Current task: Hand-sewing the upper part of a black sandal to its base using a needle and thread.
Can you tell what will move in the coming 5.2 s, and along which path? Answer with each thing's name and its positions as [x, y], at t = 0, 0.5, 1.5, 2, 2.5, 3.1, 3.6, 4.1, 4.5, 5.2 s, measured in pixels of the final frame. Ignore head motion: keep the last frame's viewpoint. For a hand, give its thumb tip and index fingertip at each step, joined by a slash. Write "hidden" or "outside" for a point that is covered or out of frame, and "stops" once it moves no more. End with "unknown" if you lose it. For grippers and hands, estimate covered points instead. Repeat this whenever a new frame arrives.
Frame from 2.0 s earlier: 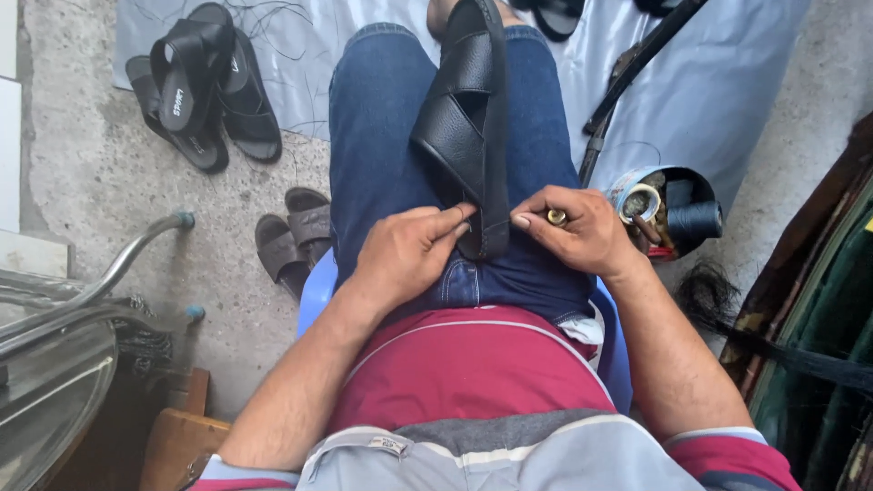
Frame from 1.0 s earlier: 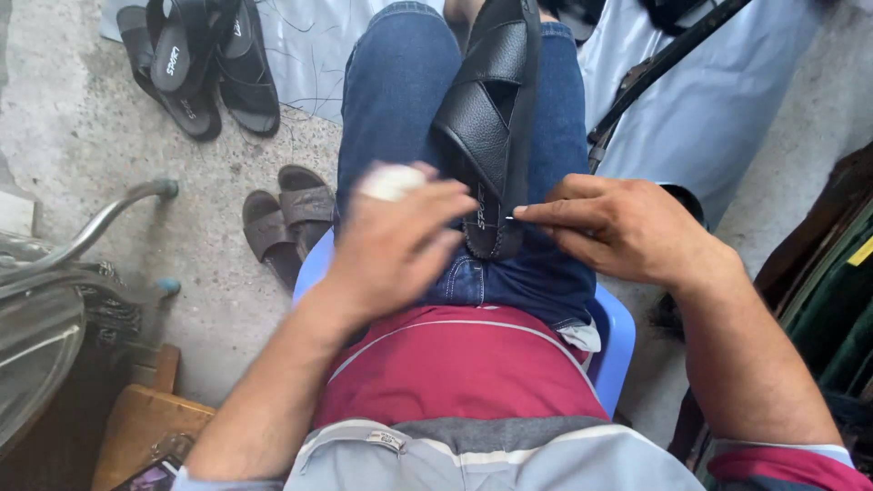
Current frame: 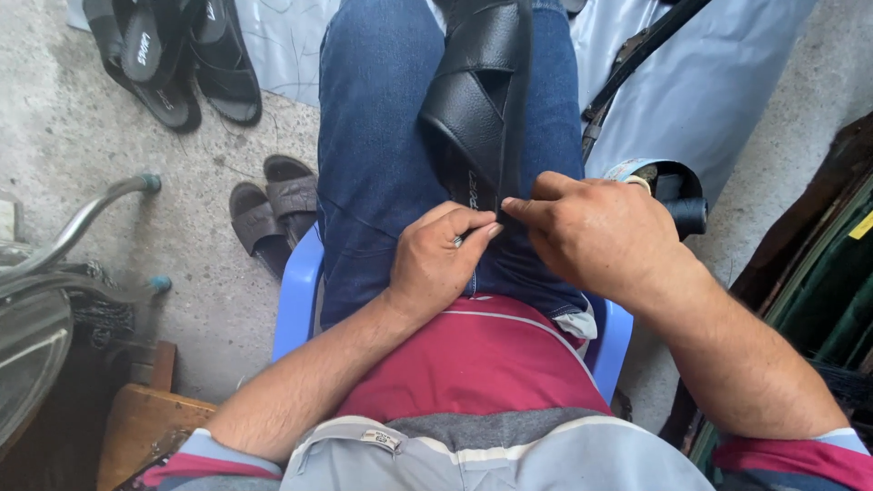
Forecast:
brass-handled sewing awl: [511, 214] [509, 209] [503, 220] [591, 231] [563, 203] [561, 214] [495, 231] [529, 224] [559, 218] [565, 214]
black sewing thread: [375, 229] [366, 246] [476, 217] [519, 215] [515, 207] [505, 223] [462, 219] [484, 220] [502, 221] [499, 217]
left hand: [495, 227]/[495, 218] [492, 224]/[495, 215] [462, 227]/[472, 202] [475, 220]/[508, 194] [469, 249]/[486, 201] [486, 232]/[477, 217] [462, 241]/[457, 192] [444, 233]/[458, 212] [439, 237]/[446, 227] [475, 221]/[477, 203]
right hand: [534, 223]/[509, 202] [530, 220]/[508, 207] [513, 231]/[499, 217] [559, 246]/[544, 199] [540, 212]/[534, 190] [532, 213]/[530, 225] [476, 234]/[470, 218] [824, 122]/[814, 94] [522, 219]/[527, 211] [523, 211]/[522, 205]

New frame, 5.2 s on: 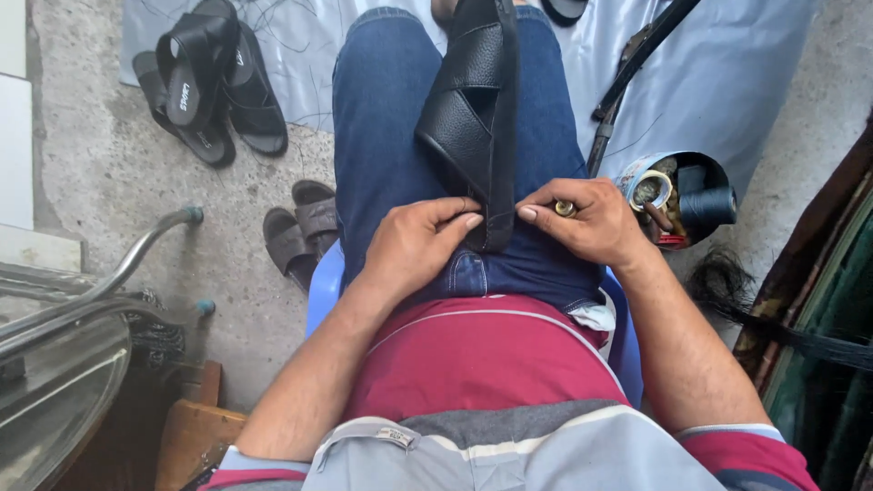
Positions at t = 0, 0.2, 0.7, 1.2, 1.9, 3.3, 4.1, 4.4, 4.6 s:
black cross-strap sandal: [472, 120] [473, 120] [472, 119] [469, 118] [470, 115] [472, 91] [472, 112] [468, 126] [471, 106]
brass-handled sewing awl: [563, 207] [562, 215] [573, 189] [510, 213] [508, 212] hidden [512, 215] stops
black sewing thread: [501, 215] [501, 219] [492, 221] [483, 222] hidden hidden hidden hidden hidden
left hand: [477, 221]/[478, 205] [472, 223]/[479, 209] [184, 168]/[187, 160] [479, 236]/[480, 212] [480, 225]/[481, 218] [493, 219]/[491, 220] [498, 236]/[502, 234] [474, 219]/[471, 204] [481, 227]/[475, 202]
right hand: [523, 208]/[521, 203] [523, 218]/[523, 211] [569, 197]/[543, 168] [531, 225]/[505, 212] [536, 219]/[501, 209] [528, 230]/[506, 211] [511, 227]/[494, 211] [520, 231]/[510, 222] [513, 226]/[501, 208]

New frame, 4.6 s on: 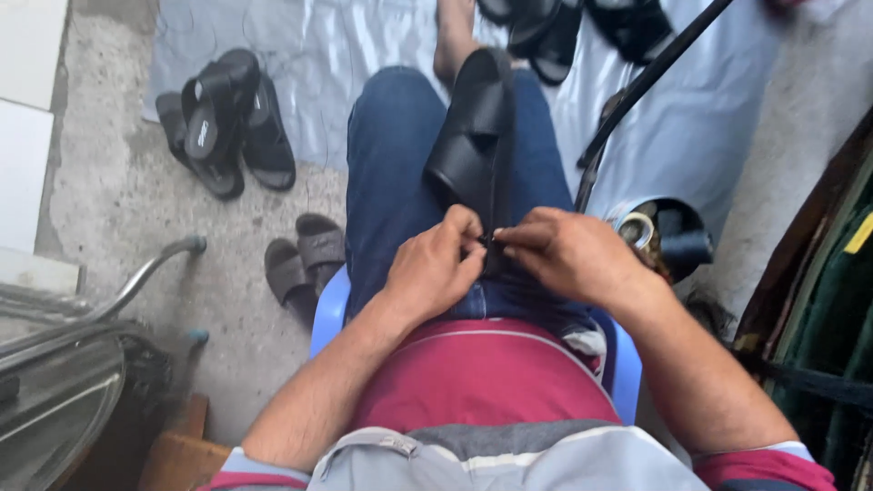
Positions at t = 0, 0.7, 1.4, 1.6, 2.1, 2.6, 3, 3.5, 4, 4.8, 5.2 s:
brass-handled sewing awl: [505, 244] [554, 238] [531, 250] [496, 250] [625, 205] [768, 156] [547, 224] [547, 219] [551, 226] [522, 231] [511, 230]
black sewing thread: hidden [503, 234] [477, 248] [483, 244] [494, 236] [499, 233] [503, 230] [502, 227] [499, 231] [413, 225] [447, 231]
left hand: [480, 254]/[475, 231] [474, 238]/[493, 205] [464, 273]/[464, 225] [463, 251]/[454, 222] [456, 247]/[463, 233] [455, 251]/[458, 233] [452, 257]/[457, 246] [418, 294]/[443, 310] [473, 244]/[479, 228] [303, 233]/[310, 210] [487, 250]/[482, 231]
right hand: [509, 253]/[498, 238] [515, 244]/[512, 225] [501, 250]/[485, 254] [473, 257]/[470, 244] [740, 138]/[708, 126] [741, 136]/[751, 117] [518, 224]/[522, 218] [519, 222]/[522, 218] [518, 228]/[518, 223] [534, 245]/[506, 226] [529, 237]/[506, 226]

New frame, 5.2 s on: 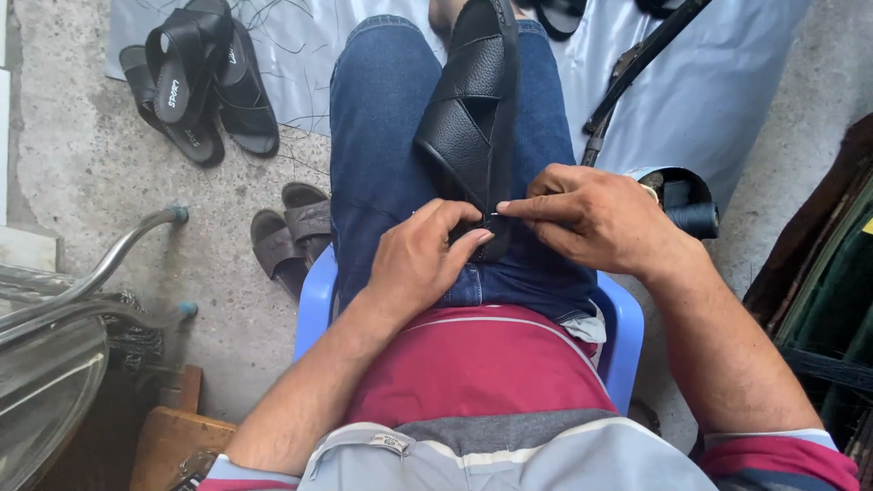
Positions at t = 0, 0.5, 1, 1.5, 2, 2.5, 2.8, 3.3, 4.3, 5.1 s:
brass-handled sewing awl: [510, 214] [508, 216] [510, 219] [509, 217] [508, 217] [509, 216] [578, 218] [561, 216] hidden [552, 202]
black sewing thread: [439, 216] [485, 224] [375, 262] [374, 218] [483, 222] [508, 215] [520, 212] hidden hidden hidden
left hand: [484, 236]/[478, 214] [481, 232]/[478, 220] [492, 228]/[496, 219] [489, 224]/[493, 213] [478, 244]/[485, 242] [474, 223]/[498, 186] [478, 219]/[500, 187] [479, 241]/[491, 189] [433, 222]/[449, 209] [446, 327]/[467, 343]
right hand: [531, 223]/[505, 210] [535, 222]/[504, 209] [533, 229]/[506, 213] [523, 227]/[506, 211] [523, 224]/[503, 216] [524, 233]/[503, 218] [560, 234]/[542, 190] [516, 224]/[517, 218] [578, 165]/[590, 151] [520, 193]/[522, 189]

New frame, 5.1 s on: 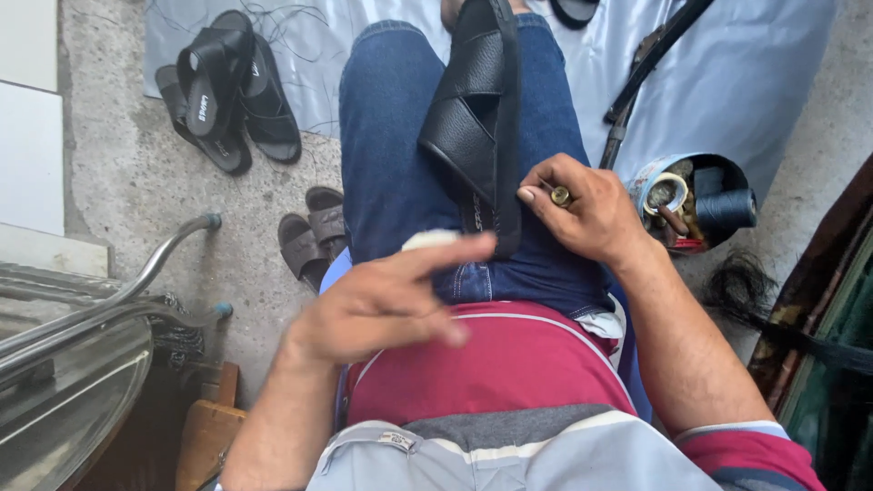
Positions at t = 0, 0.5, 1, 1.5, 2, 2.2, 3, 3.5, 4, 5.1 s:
black cross-strap sandal: [475, 123] [474, 125] [475, 126] [475, 126] [474, 124] [475, 123] [478, 124] [492, 125] [494, 120] [480, 125]
brass-handled sewing awl: [559, 196] [569, 208] [576, 214] [560, 193] [521, 206] [521, 205] [522, 205] [532, 202] [534, 203] [517, 210]
black sewing thread: hidden [505, 209] [506, 219] [185, 201] hidden hidden hidden hidden hidden [485, 214]
left hand: [441, 323]/[463, 339] [479, 219]/[478, 198] [482, 244]/[484, 208] [124, 219]/[108, 217] [486, 236]/[464, 188] [493, 232]/[467, 188] [493, 229]/[476, 187] [512, 223]/[509, 186] [515, 226]/[509, 188] [476, 237]/[475, 228]
right hand: [526, 189]/[528, 185] [521, 204]/[522, 197] [529, 219]/[531, 219] [570, 203]/[538, 171] [537, 214]/[513, 201] [538, 209]/[510, 200] [542, 212]/[509, 201] [545, 211]/[522, 199] [541, 201]/[522, 196] [519, 218]/[505, 201]

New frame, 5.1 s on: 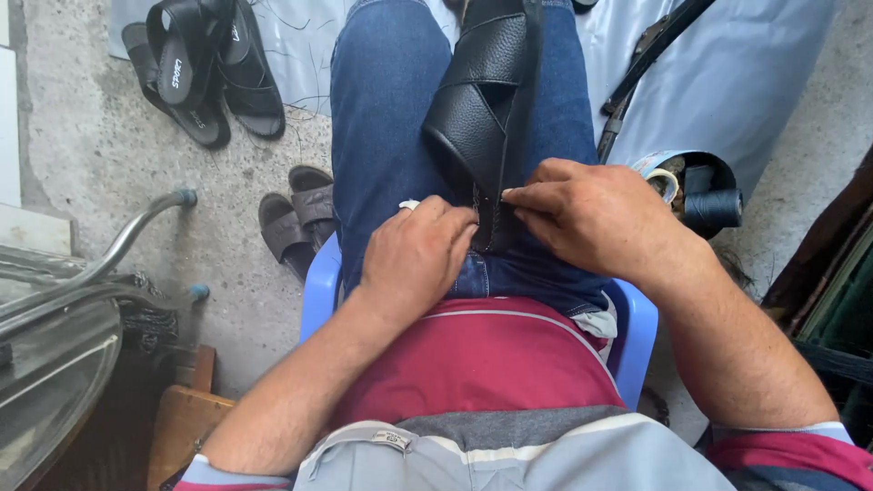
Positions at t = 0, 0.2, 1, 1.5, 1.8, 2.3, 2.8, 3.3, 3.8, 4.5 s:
brass-handled sewing awl: [518, 205] [515, 207] [522, 205] [558, 209] [581, 211] [557, 214] [515, 217] [760, 127] [569, 192] [568, 199]
black sewing thread: [484, 207] [485, 207] [488, 205] [506, 199] [517, 195] [496, 225] [482, 214] [496, 202] [511, 190] [506, 194]
left hand: [474, 230]/[473, 221] [481, 232]/[480, 216] [471, 212]/[455, 192] [489, 205]/[501, 180] [474, 204]/[501, 183] [468, 239]/[475, 185] [467, 221]/[461, 183] [462, 227]/[469, 206] [474, 264]/[492, 267] [487, 223]/[480, 201]
right hand: [520, 213]/[506, 194] [517, 218]/[503, 198] [526, 215]/[510, 196] [604, 225]/[559, 186] [539, 240]/[534, 180] [517, 227]/[512, 227] [487, 222]/[483, 210] [747, 110]/[769, 61] [525, 184]/[527, 179] [522, 189]/[522, 181]

